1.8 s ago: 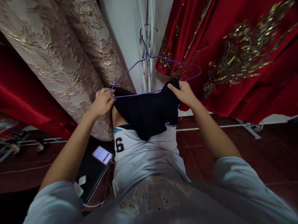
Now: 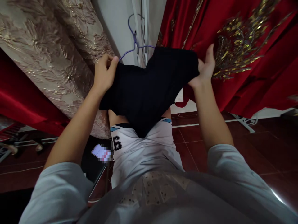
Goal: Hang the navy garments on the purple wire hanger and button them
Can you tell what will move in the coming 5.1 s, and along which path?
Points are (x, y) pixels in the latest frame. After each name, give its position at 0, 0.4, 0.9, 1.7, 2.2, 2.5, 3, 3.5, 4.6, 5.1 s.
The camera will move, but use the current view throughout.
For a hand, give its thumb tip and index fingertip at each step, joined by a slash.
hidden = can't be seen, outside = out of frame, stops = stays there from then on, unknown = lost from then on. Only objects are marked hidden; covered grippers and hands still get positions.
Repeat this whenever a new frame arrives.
navy garment: (145, 90) (133, 105) (141, 100) (141, 100) (142, 98) (141, 99) (143, 96) (143, 95) (142, 96) (141, 97)
purple wire hanger: (138, 50) (115, 67) (150, 56) (149, 59) stops
left hand: (120, 60)/(114, 64) (124, 66)/(121, 67) unknown
right hand: (209, 49)/(191, 76) (144, 97)/(142, 88) (165, 86)/(175, 68) (151, 97)/(157, 94) (151, 105)/(150, 111) (150, 104)/(151, 108) (145, 111)/(148, 114) (148, 101)/(149, 103) (145, 81)/(145, 87) (145, 90)/(148, 93)

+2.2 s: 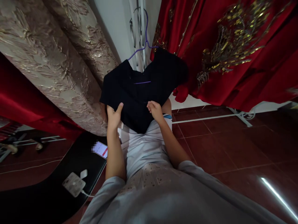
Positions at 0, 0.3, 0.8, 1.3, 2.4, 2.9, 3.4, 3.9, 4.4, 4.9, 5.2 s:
navy garment: (140, 95) (139, 95) (141, 92) (141, 91) (140, 92) (138, 93) (151, 96) (147, 114) (143, 109) (141, 106) (153, 92)
purple wire hanger: (145, 51) (145, 51) (145, 51) (145, 51) (145, 51) (145, 51) (145, 51) (145, 51) (145, 51) (151, 55) (147, 49)
right hand: (148, 101)/(148, 108) (148, 100)/(149, 104) (143, 107)/(146, 110) (146, 97)/(146, 99) (141, 76)/(142, 83) (142, 86)/(146, 89) (151, 98)/(153, 99) (138, 97)/(141, 99) (156, 85)/(155, 83) (154, 81)/(154, 80) (183, 64)/(183, 69)

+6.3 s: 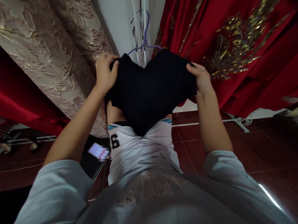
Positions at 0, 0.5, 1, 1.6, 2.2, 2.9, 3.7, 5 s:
navy garment: (147, 90) (125, 123) (124, 110) (147, 98) (143, 91) (144, 92) (144, 98) (143, 123)
purple wire hanger: (144, 48) (129, 80) (106, 75) (139, 57) stops
left hand: (120, 64)/(118, 60) (132, 91)/(134, 88) (97, 69)/(96, 57) (140, 104)/(144, 95) (141, 102)/(142, 105) (145, 109)/(138, 100) (147, 92)/(148, 87) (134, 99)/(142, 100)
right hand: (186, 65)/(181, 68) (149, 100)/(144, 101) (152, 83)/(152, 85) (197, 61)/(183, 66) (142, 102)/(144, 110) (148, 102)/(151, 110) (147, 61)/(148, 73) (132, 119)/(129, 113)

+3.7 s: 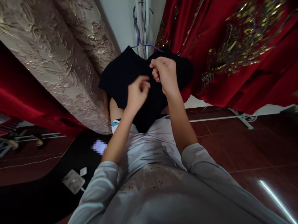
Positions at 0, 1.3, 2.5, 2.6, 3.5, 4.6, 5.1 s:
navy garment: (147, 93) (145, 119) (147, 91) (150, 84) (143, 89) (127, 111) (141, 85)
purple wire hanger: (140, 46) (140, 46) (140, 46) (139, 44) (108, 45) (138, 72) (149, 37)
left hand: (149, 87)/(150, 82) (136, 95)/(144, 96) (112, 55)/(109, 51) (109, 45)/(106, 47) (119, 56)/(117, 55) (139, 78)/(135, 73) unknown
right hand: (149, 54)/(150, 67) (134, 115)/(132, 109) (181, 66)/(181, 61) unknown

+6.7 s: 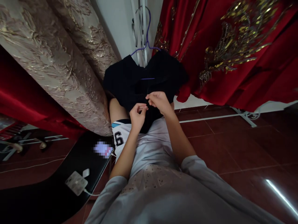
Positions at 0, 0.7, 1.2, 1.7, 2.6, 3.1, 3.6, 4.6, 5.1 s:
navy garment: (142, 88) (140, 87) (146, 94) (149, 90) (147, 108) (144, 103) (143, 106) (147, 92) (151, 85)
left hand: (147, 106)/(145, 105) (155, 105)/(155, 106) (149, 71)/(147, 68) (113, 90)/(114, 94) (143, 106)/(142, 107) (116, 87)/(115, 86) (104, 85)/(102, 86) (133, 58)/(124, 46) (134, 56)/(130, 48)
right hand: (147, 97)/(146, 101) (152, 58)/(151, 65) (148, 65)/(149, 73) (146, 95)/(145, 100) (146, 84)/(141, 79) (165, 80)/(166, 81) (159, 84)/(160, 85) unknown

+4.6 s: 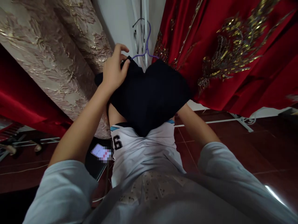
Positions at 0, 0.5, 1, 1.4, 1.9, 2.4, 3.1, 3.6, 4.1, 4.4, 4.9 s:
navy garment: (147, 96) (152, 90) (155, 82) (121, 119) (146, 87) (147, 97) (147, 92) (145, 93) (144, 91) (140, 92) (142, 97)
purple wire hanger: (147, 55) (147, 55) (148, 24) (121, 95) (128, 46) (141, 57) stops
left hand: (134, 64)/(126, 53) (135, 62)/(132, 55) (123, 57)/(129, 55) (121, 102)/(117, 98) (126, 81)/(128, 76) (142, 108)/(138, 110) (146, 115)/(135, 106) (147, 117)/(133, 107) (147, 117)/(140, 112) (155, 118)/(155, 111) (137, 51)/(135, 59)

